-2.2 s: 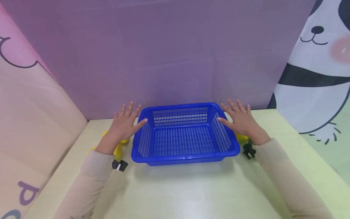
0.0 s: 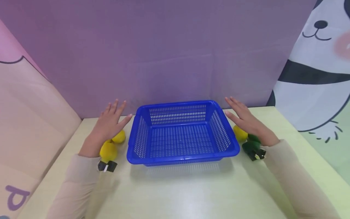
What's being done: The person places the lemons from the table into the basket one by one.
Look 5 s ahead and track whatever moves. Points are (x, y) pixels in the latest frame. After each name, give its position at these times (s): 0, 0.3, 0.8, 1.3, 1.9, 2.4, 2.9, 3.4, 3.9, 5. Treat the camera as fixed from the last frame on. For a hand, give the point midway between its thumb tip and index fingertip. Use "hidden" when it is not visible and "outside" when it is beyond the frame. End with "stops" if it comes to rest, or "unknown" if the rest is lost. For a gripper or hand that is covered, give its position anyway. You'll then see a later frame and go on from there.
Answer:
right hand: (227, 106) (226, 110) (225, 113) (227, 114) (227, 116) (226, 118) (224, 120) (223, 123) stops

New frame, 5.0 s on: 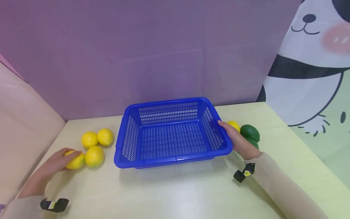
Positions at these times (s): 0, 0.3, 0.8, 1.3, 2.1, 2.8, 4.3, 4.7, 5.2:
yellow lemon: (74, 160) (73, 160) (72, 156) (74, 147) (87, 130) (103, 122) (138, 108) (147, 107) (155, 108)
left hand: (78, 151) (76, 151) (75, 147) (80, 139) (93, 122) (110, 115) (144, 102) (153, 101) (160, 103)

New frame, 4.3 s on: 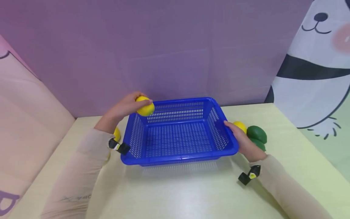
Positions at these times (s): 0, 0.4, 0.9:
yellow lemon: (144, 106) (153, 106) (161, 107)
left hand: (151, 101) (159, 101) (166, 103)

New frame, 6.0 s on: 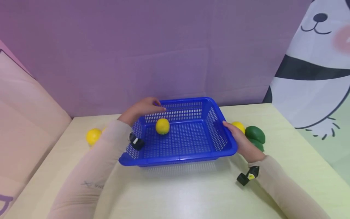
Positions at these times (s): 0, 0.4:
left hand: (164, 108) (156, 103)

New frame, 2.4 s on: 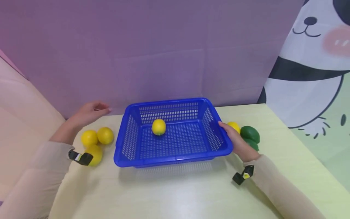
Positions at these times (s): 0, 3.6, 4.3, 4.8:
left hand: (112, 108) (93, 130) (92, 131) unknown

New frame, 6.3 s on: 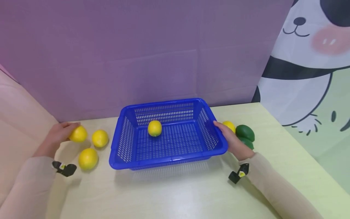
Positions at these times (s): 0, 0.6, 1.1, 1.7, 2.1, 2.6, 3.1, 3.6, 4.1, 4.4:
yellow lemon: (78, 134) (81, 125) (87, 121) (99, 117) (109, 116) (118, 113) (127, 113) (137, 112) (146, 113) hidden
left hand: (79, 125) (84, 116) (91, 112) (103, 108) (113, 107) (123, 104) (133, 103) (143, 102) (152, 104) unknown

